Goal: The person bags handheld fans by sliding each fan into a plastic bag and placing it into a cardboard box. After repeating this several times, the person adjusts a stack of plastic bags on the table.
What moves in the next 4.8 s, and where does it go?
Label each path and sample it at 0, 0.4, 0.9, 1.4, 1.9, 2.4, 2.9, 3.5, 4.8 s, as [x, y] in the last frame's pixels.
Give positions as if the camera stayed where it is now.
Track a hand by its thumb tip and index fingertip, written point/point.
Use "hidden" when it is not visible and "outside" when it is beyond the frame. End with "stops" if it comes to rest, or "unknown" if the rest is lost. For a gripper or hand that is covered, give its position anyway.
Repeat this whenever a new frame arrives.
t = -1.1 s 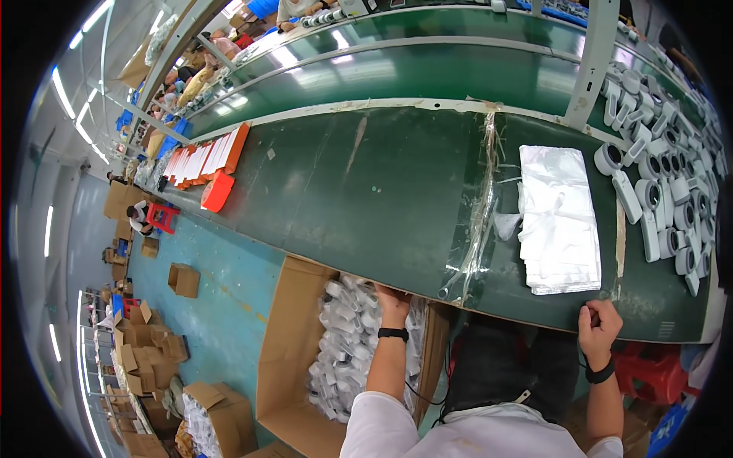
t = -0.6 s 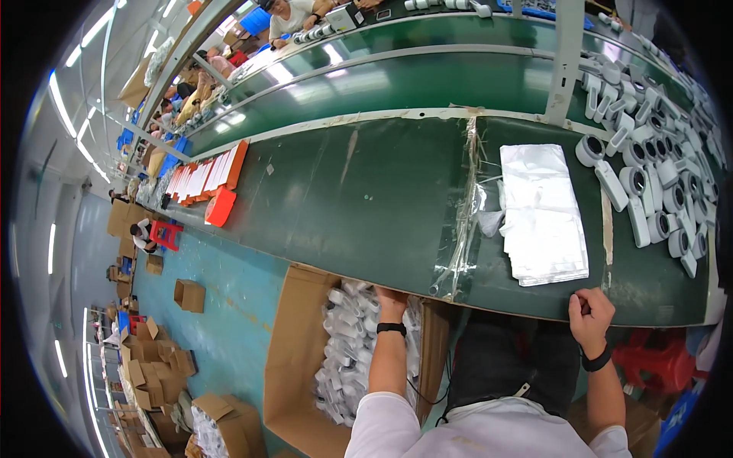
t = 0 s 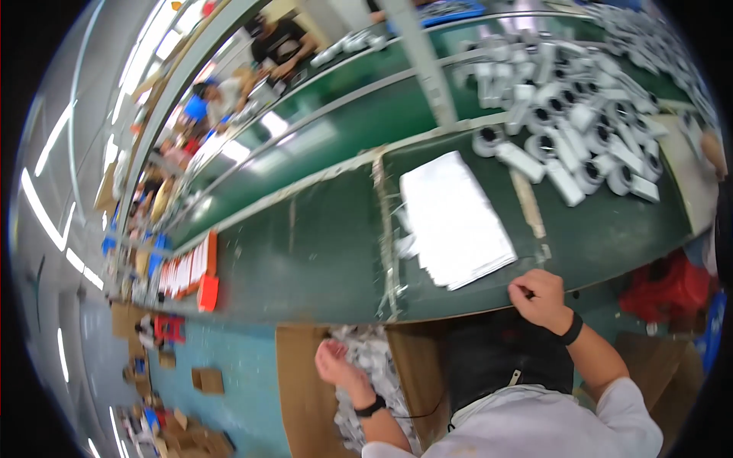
white handheld fan: [554, 167] [554, 167] [546, 165] [567, 224] [529, 244] [532, 226] [531, 305] [517, 261] [326, 261]
clear plastic bag: [455, 220] [455, 220] [455, 220] [453, 221] [461, 221] [466, 226] [492, 251] [507, 256] [327, 262]
left hand: [323, 347]/[326, 341] [386, 278]/[390, 272] [410, 260]/[410, 254] [450, 240]/[448, 237] [468, 256]/[467, 253] [453, 253]/[458, 253] [485, 249]/[485, 249] [521, 287]/[520, 284] [337, 272]/[322, 272]
right hand: [516, 283]/[518, 283] [572, 223]/[574, 211] [550, 203]/[560, 191] [566, 260]/[554, 225] [504, 292]/[515, 262] [512, 260]/[522, 239] [545, 325]/[537, 255] [510, 286]/[512, 249] [635, 202]/[638, 179]

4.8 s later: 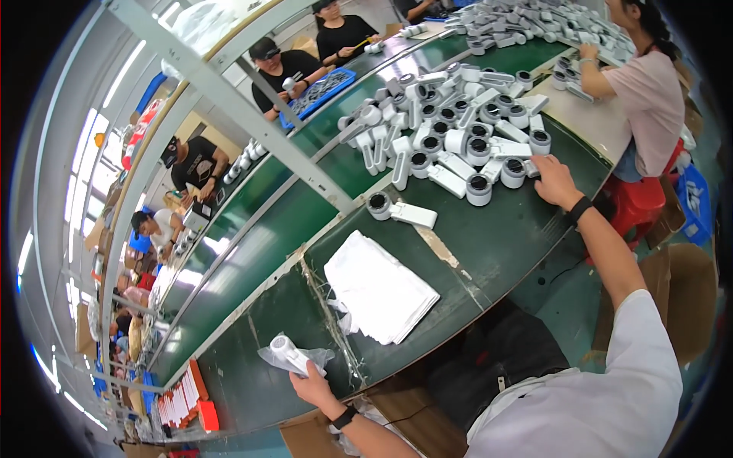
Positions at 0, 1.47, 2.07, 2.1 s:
white handheld fan: [293, 356] [289, 374] stops
clear plastic bag: [294, 357] [288, 374] stops
white handheld fan: [526, 169] [433, 275] [409, 261] [410, 260]
left hand: [307, 362]/[295, 366] [391, 305]/[391, 301] [386, 300]/[390, 296] [383, 301]/[389, 296]
right hand: [539, 181]/[534, 159] [444, 305]/[441, 280] [415, 287]/[414, 272] [417, 284]/[416, 269]

